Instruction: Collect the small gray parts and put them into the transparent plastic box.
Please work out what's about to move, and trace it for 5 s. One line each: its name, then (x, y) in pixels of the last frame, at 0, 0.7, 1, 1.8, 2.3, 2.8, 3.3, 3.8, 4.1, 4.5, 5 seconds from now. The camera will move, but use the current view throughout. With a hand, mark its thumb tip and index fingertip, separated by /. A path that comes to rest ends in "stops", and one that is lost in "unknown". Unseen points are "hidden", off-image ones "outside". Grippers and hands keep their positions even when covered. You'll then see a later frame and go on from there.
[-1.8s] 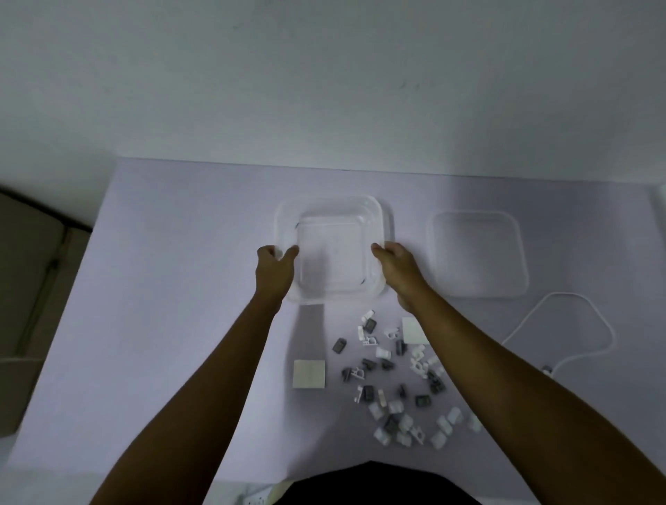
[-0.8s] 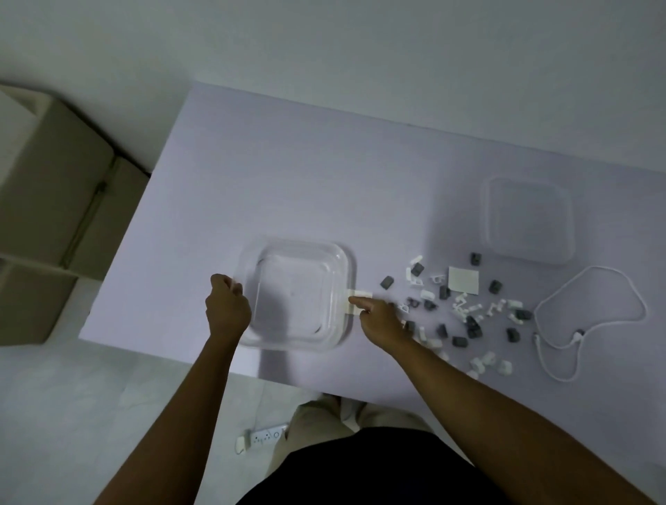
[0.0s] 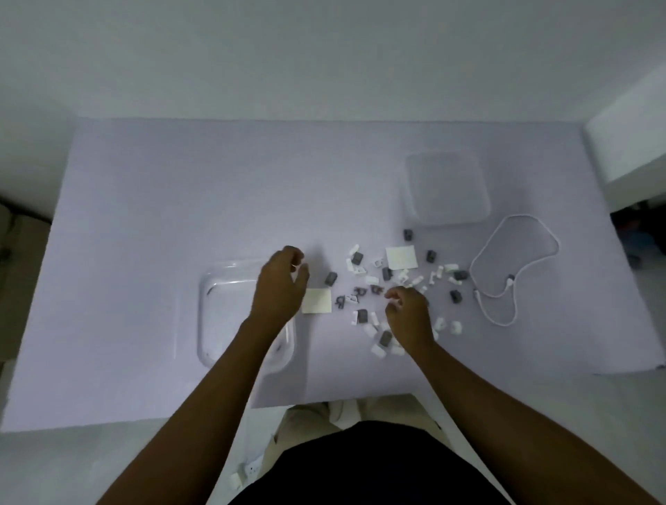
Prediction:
bunch of small gray clips: (342, 301) (342, 301) (340, 285) (343, 292) (358, 284) (363, 291) (367, 286) (374, 287) (377, 288) (376, 290) (384, 279)
bunch of small gray clips: hidden hidden (402, 309) (417, 309) (425, 298) (442, 310) (460, 311) (441, 294) (431, 293) (444, 287) hidden
left hand: (309, 264)/(305, 255) (339, 267)/(343, 263) (341, 268)/(349, 276) (349, 287)/(345, 293) (362, 291)/(375, 278) (372, 277)/(360, 292) (375, 290)/(364, 284) (370, 283)/(368, 291) (381, 289)/(374, 297) (384, 288)/(373, 292) (388, 276)/(374, 288)
right hand: (393, 308)/(387, 301) (395, 312)/(390, 304) (411, 319)/(399, 305) (413, 315)/(411, 305) (428, 291)/(431, 286) (435, 286)/(435, 292) (446, 289)/(456, 302) (430, 293)/(431, 288) (422, 295)/(425, 288) (434, 283)/(433, 289) (436, 264)/(437, 281)

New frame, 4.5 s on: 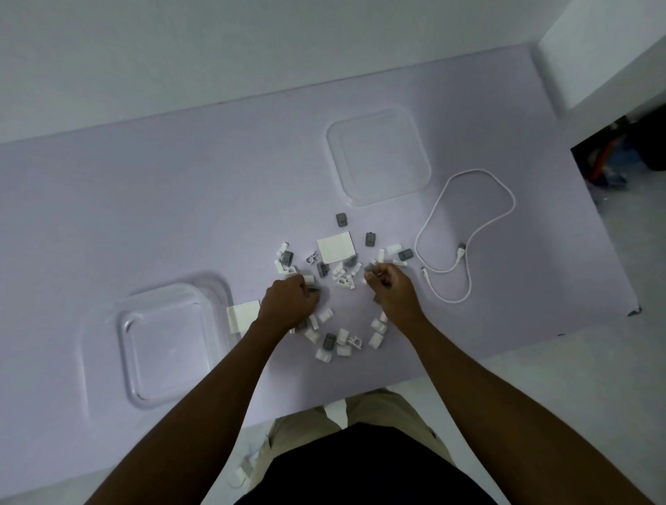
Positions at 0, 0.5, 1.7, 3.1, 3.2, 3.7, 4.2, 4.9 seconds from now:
bunch of small gray clips: (311, 291) (318, 276) (283, 261) (313, 236) (317, 234) hidden hidden hidden
bunch of small gray clips: (380, 276) hidden (332, 260) (394, 241) (394, 237) (394, 232) (393, 228) (406, 226)
left hand: (314, 290)/(303, 296) (316, 276)/(305, 290) (287, 263)/(279, 275) (323, 215)/(323, 230) (332, 209)/(324, 225) (348, 208)/(334, 224) (343, 209)/(339, 223) (318, 174)/(313, 190)
right hand: (368, 274)/(370, 280) (366, 253)/(370, 271) (318, 265)/(328, 268) (386, 235)/(382, 232) (386, 226)/(385, 228) (364, 227)/(378, 227) (384, 211)/(378, 211) (399, 205)/(401, 215)

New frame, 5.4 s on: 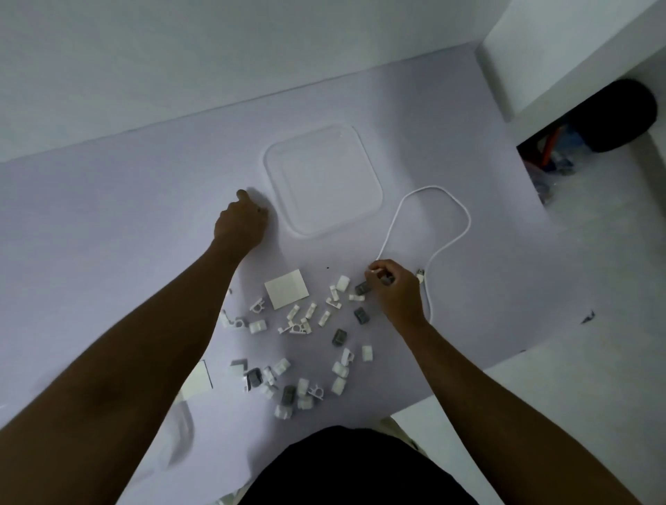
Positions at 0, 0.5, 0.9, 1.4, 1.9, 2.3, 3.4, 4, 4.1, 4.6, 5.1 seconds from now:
bunch of small gray clips: hidden (265, 257) (213, 311) (81, 422) hidden hidden (80, 469) stops
bunch of small gray clips: (384, 276) (373, 297) (351, 303) (220, 374) hidden hidden (90, 478) (115, 466) (111, 469) (101, 478) (101, 478)
left hand: (262, 208)/(243, 205) (274, 257)/(259, 259) (224, 308)/(211, 310) (92, 416)/(84, 422) (75, 485)/(61, 471) (69, 487)/(68, 471) outside/(41, 481) outside/(42, 483) outside/(42, 482) outside/(14, 483) (197, 404)/(199, 395)
right hand: (369, 273)/(371, 271) (364, 297)/(365, 297) (344, 309)/(347, 307) (187, 359)/(198, 369) (62, 452)/(85, 451) (77, 442)/(99, 436) outside/(72, 481) (110, 491)/(106, 440) (100, 499)/(96, 442) (98, 492)/(100, 456) (256, 380)/(244, 381)

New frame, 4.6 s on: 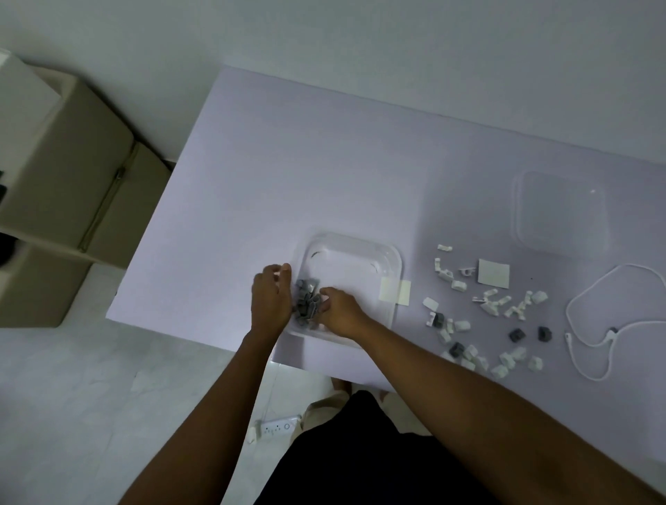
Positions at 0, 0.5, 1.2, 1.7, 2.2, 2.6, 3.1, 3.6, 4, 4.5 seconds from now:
few small gray clips: (438, 320) (438, 320) (437, 322) (475, 305) (515, 329) (497, 313) (372, 283) (312, 304) (309, 289) (309, 289)
few small gray clips: (457, 350) (457, 350) (462, 346) (570, 365) (551, 338) (533, 331) (491, 290) (353, 305) (327, 302) (318, 306)
left hand: (285, 267)/(286, 274) (441, 297)/(439, 294) (447, 323)/(442, 320) (490, 311)/(489, 318) (533, 338)/(523, 335) (519, 321)/(509, 318) (380, 292)/(369, 290) (298, 300)/(305, 292) (298, 256)/(289, 253) (299, 256)/(308, 269)
right hand: (316, 317)/(319, 298) (479, 312)/(473, 306) (462, 346)/(464, 347) (579, 358)/(586, 361) (556, 331)/(561, 340) (540, 333)/(548, 329) (486, 278)/(483, 270) (351, 298)/(346, 295) (332, 301)/(324, 294) (326, 312)/(320, 296)

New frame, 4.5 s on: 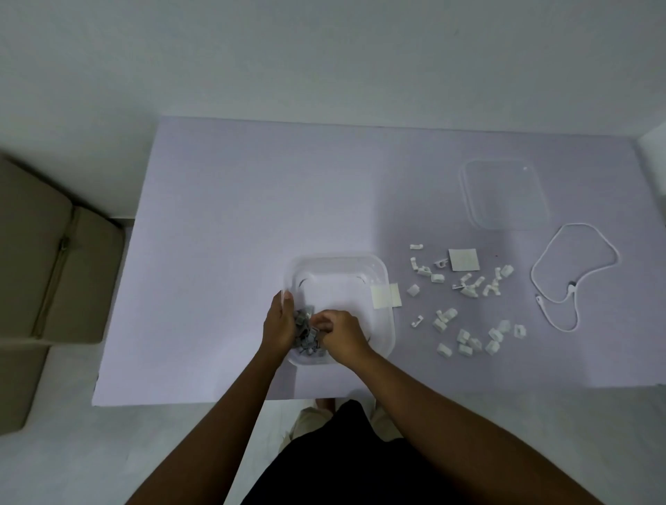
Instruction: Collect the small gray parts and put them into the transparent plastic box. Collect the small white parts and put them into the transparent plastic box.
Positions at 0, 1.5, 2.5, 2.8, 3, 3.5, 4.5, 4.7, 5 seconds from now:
bunch of small white clips: (444, 319) (444, 319) (445, 318) (442, 317) (443, 316) (447, 322) (446, 333) (462, 333) (462, 335)
bunch of small white clips: (468, 343) (468, 343) (470, 339) (468, 334) (463, 335) (520, 329) (511, 330) (536, 334) (537, 331)
left hand: (287, 290)/(298, 299) (419, 292)/(422, 283) (454, 323)/(441, 317) (446, 317)/(434, 313) (443, 316)/(443, 324) (453, 323)/(450, 332) (456, 336)/(446, 342) (465, 344)/(468, 344) (470, 341)/(470, 349)
right hand: (325, 336)/(315, 322) (461, 323)/(450, 313) (468, 349)/(464, 329) (467, 343)/(463, 325) (462, 342)/(458, 330) (521, 317)/(518, 325) (508, 319)/(509, 326) (538, 321)/(534, 331) (531, 307)/(532, 328)

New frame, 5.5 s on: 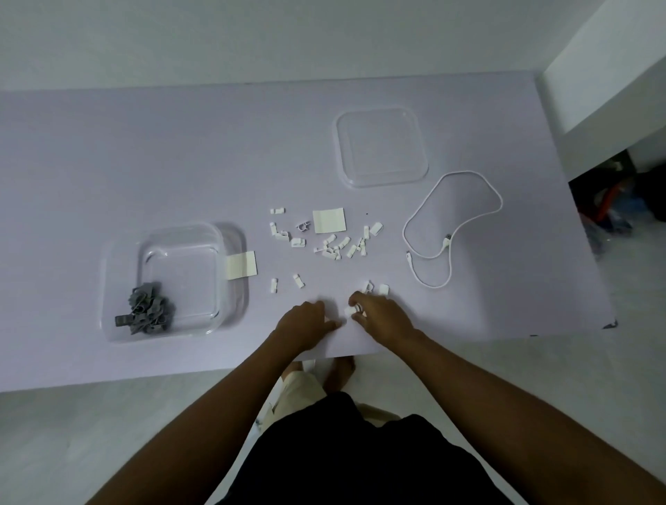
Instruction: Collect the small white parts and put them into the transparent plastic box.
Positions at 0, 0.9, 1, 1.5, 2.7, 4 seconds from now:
bunch of small white clips: (317, 294) (333, 286) (333, 286) (334, 286) (367, 275) (261, 247)
bunch of small white clips: (357, 309) (410, 289) (409, 290) (406, 293) (391, 292) (359, 275)
left hand: (344, 320)/(323, 314) (335, 287)/(327, 277) (335, 287)/(328, 276) (338, 281)/(340, 289) (383, 273)/(358, 280) (268, 248)/(256, 266)
right hand: (352, 313)/(351, 303) (402, 278)/(408, 281) (401, 278)/(407, 280) (399, 284)/(392, 276) (379, 297)/(388, 287) (337, 275)/(347, 279)

